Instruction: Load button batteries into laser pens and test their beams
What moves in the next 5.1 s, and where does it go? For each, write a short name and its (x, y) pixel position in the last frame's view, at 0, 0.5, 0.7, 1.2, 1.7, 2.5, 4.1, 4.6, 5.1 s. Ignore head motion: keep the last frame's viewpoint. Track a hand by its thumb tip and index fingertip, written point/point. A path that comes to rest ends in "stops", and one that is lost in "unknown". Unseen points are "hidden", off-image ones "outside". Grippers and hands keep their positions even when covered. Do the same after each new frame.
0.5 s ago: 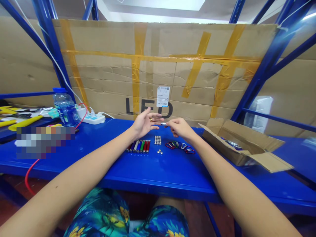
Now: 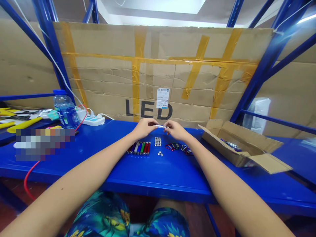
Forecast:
silver laser pen: (160, 126) (158, 133) (158, 133) (158, 136) (158, 136) (164, 137) stops
red laser pen: (149, 148) (149, 148) (149, 148) (149, 148) (149, 148) (149, 148) (157, 138) hidden hidden
left hand: (158, 127)/(159, 126) (154, 132)/(154, 132) (154, 133)/(154, 133) (154, 135)/(154, 135) (154, 135)/(155, 136) (149, 137)/(150, 139) (157, 146)/(159, 145) (162, 157)/(165, 157) unknown
right hand: (166, 130)/(164, 127) (168, 133)/(162, 132) (168, 134)/(162, 135) (164, 135)/(160, 136) (164, 136)/(161, 137) (158, 138)/(154, 141) (157, 140)/(151, 143) unknown

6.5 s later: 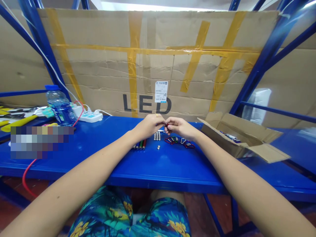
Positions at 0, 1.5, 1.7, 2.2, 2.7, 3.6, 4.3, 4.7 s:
red laser pen: (165, 125) (168, 123) (168, 127) (168, 125) (169, 126) (168, 128) (165, 125) (150, 113)
silver button battery: (159, 149) (159, 149) (159, 149) (159, 149) (159, 149) (165, 128) hidden hidden
left hand: (166, 124)/(167, 125) (158, 147)/(160, 148) (157, 148)/(158, 147) (166, 123)/(168, 125) (161, 126)/(164, 128) (163, 130)/(164, 131) (165, 123)/(164, 122) (151, 107)/(151, 106)
right hand: (166, 127)/(166, 126) (167, 126)/(165, 123) (167, 131)/(163, 129) (166, 131)/(164, 130) (168, 130)/(165, 127) (168, 132)/(165, 130) (162, 127)/(162, 129) (151, 133)/(150, 134)

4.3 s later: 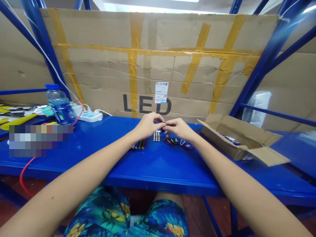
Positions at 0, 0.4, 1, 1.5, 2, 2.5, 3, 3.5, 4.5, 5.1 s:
red laser pen: (164, 126) (150, 114) (160, 120) (162, 124) (163, 124) (167, 122) stops
laser pen end cap: hidden (147, 136) (147, 136) (148, 133) (158, 121) (162, 122) stops
left hand: (164, 124)/(164, 123) (151, 107)/(151, 106) (158, 117)/(156, 117) (148, 136)/(147, 135) (155, 122)/(156, 123) (160, 123)/(160, 123) (162, 122)/(160, 123) (162, 123)/(161, 124) stops
right hand: (162, 128)/(161, 130) (151, 134)/(149, 135) (157, 121)/(157, 124) (158, 125)/(161, 130) (161, 126)/(162, 124) (163, 124)/(165, 120) (164, 122)/(163, 125) (164, 123)/(165, 125) stops

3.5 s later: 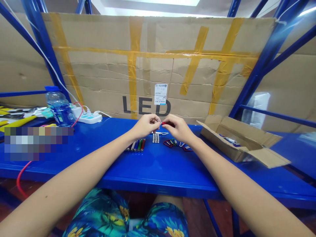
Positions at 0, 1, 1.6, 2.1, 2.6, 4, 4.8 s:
red laser pen: (164, 123) (166, 125) (165, 124) (165, 126) (165, 121) (157, 115) (156, 118)
red carabiner clip: (167, 144) (167, 144) (167, 144) (167, 144) (167, 144) (167, 143) (167, 134)
left hand: (161, 124)/(160, 125) (161, 126)/(160, 127) (161, 126)/(160, 126) (161, 128)/(160, 128) (160, 123)/(158, 123) (159, 115)/(157, 114) (158, 116)/(157, 115)
right hand: (163, 125)/(164, 127) (165, 126)/(165, 126) (163, 127)/(164, 127) (164, 128)/(163, 129) (163, 124)/(164, 119) (163, 140)/(166, 140) (166, 133)/(167, 134)

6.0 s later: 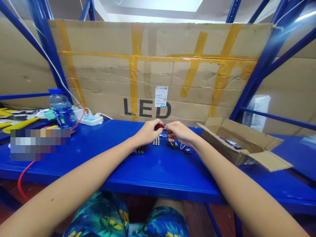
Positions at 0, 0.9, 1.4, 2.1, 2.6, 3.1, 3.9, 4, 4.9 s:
left hand: (162, 129)/(163, 128) (157, 125)/(159, 122) (163, 128)/(165, 116) (148, 108)/(156, 115) (146, 107)/(156, 116) (147, 107)/(157, 116) stops

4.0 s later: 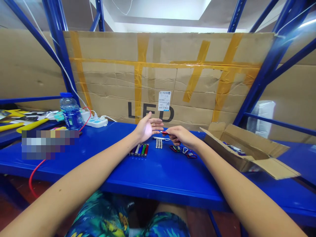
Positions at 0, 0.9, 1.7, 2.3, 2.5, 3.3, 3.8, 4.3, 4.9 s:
left hand: (151, 111)/(162, 121) (151, 111)/(162, 121) (151, 112)/(162, 121) (151, 112)/(162, 121) (152, 112)/(162, 121) (152, 112)/(162, 121) (152, 112)/(162, 122) (152, 112)/(163, 122) (165, 131)/(165, 129)

